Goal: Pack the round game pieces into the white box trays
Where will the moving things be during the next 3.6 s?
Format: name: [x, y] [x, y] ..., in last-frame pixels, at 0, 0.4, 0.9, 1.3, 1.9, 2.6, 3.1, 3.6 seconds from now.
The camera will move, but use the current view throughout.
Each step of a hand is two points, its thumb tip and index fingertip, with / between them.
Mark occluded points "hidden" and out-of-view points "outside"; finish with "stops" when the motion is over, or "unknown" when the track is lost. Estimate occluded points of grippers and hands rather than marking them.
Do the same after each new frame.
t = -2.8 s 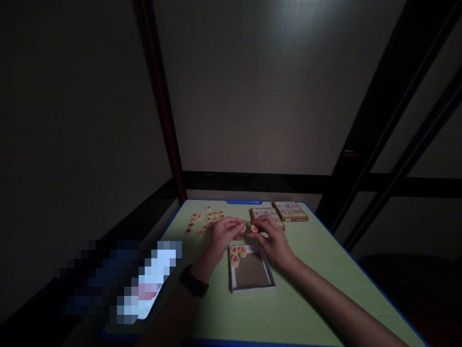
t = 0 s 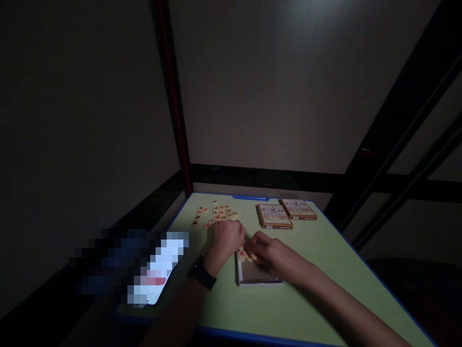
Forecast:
left hand: [238, 226]/[236, 232] [238, 226]/[236, 232] [240, 227]/[238, 234] [240, 228]/[237, 234] [240, 229]/[238, 234] [239, 229]/[237, 233] [232, 220]/[230, 225] [215, 219]/[213, 220]
right hand: [259, 259]/[251, 258] [259, 263]/[249, 258] [260, 264]/[250, 259] [257, 260]/[249, 257] [245, 261]/[246, 253] [242, 260]/[245, 253] [250, 245]/[261, 245] [263, 230]/[261, 229]

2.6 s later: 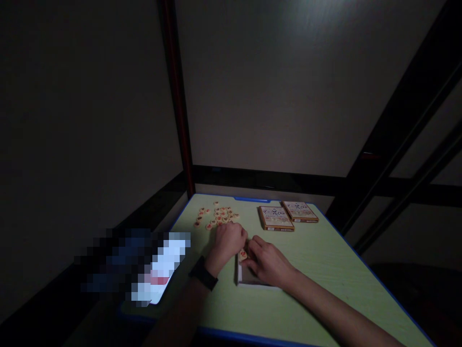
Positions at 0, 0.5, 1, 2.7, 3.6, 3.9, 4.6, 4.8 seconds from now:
round wooden chess piece: hidden hidden hidden hidden [210, 206] [245, 211] [262, 226] [264, 227]
left hand: [241, 230]/[239, 235] [234, 221]/[232, 226] [217, 221]/[215, 222] [247, 232]/[244, 234] [241, 227]/[239, 229] [238, 215]/[243, 218] [259, 224]/[257, 225] [259, 225]/[257, 227]
right hand: [244, 261]/[246, 254] [252, 247]/[263, 247] [265, 232]/[263, 231] unknown

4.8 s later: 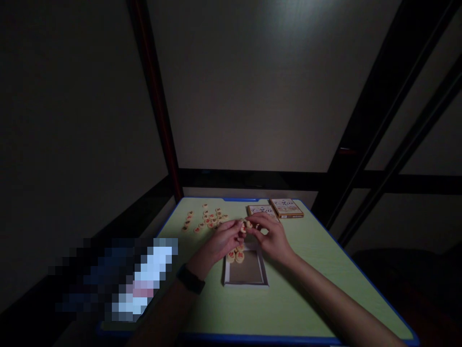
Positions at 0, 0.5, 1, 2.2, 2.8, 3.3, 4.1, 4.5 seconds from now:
round wooden chess piece: [249, 226] [248, 225] [246, 229] [246, 232] [234, 268] stops
left hand: [245, 224]/[243, 227] [245, 226]/[243, 228] [247, 229]/[247, 227] [236, 220]/[232, 224] [231, 238]/[230, 244] stops
right hand: [248, 227]/[244, 222] [247, 228]/[245, 222] [245, 232]/[243, 222] [247, 237]/[244, 231] [238, 276]/[228, 269] [235, 273]/[228, 267] [232, 277]/[230, 264] [230, 276]/[227, 267]

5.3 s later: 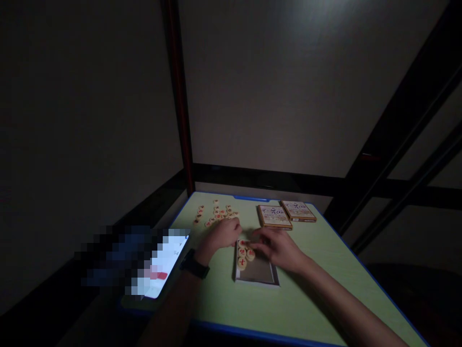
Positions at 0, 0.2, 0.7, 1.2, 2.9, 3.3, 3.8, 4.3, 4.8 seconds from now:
left hand: [237, 226]/[238, 233] [228, 216]/[228, 218] [239, 221]/[239, 220] [262, 241]/[257, 245] [273, 257]/[270, 259] [270, 253]/[268, 256] [246, 221]/[248, 231] [253, 214]/[252, 224] [255, 222]/[251, 216]
right hand: [252, 245]/[251, 240] [262, 234]/[259, 232] [263, 229]/[257, 229] [235, 215]/[228, 217] unknown

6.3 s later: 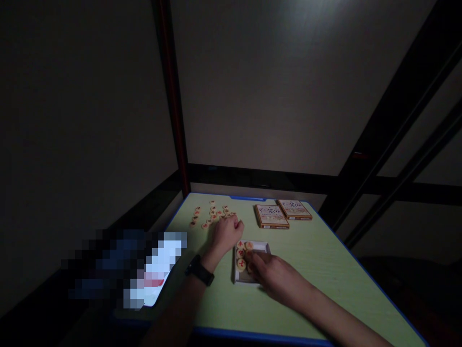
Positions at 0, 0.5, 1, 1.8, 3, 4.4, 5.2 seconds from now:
round wooden chess piece: [250, 269] [255, 261] [249, 265] stops
round wooden chess piece: hidden hidden hidden hidden [197, 211] [259, 222] [258, 228]
left hand: [238, 223]/[237, 231] [238, 225]/[238, 231] [239, 226]/[238, 231] [240, 221]/[242, 229] [251, 231]/[252, 236] [250, 213]/[251, 221] [254, 220]/[249, 227]
right hand: [257, 272]/[246, 263] [259, 267]/[249, 257] [253, 272]/[244, 263] [253, 229]/[248, 227] [196, 213]/[198, 212] [258, 225]/[257, 220] [255, 232]/[256, 227]

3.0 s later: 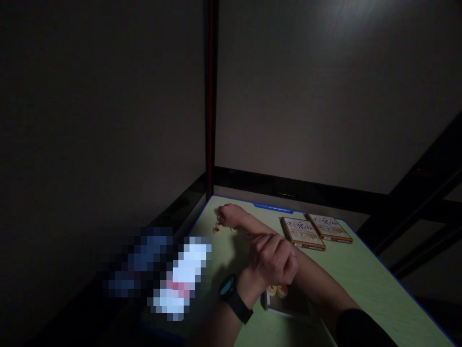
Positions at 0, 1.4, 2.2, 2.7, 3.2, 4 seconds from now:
round wooden chess piece: [220, 216] [294, 240] [290, 245] [289, 246] [289, 247] hidden
round wooden chess piece: hidden [283, 237] [283, 242] [284, 244] [286, 249] hidden
left hand: [289, 251]/[290, 258] [286, 229]/[284, 238] [289, 237]/[281, 244] [291, 244]/[283, 243] [296, 247]/[283, 242] [289, 255]/[280, 245]
right hand: [220, 219]/[221, 217] [292, 244]/[291, 237] [287, 250]/[288, 245] [286, 249]/[284, 243] [285, 252]/[285, 244] [288, 260]/[277, 246]

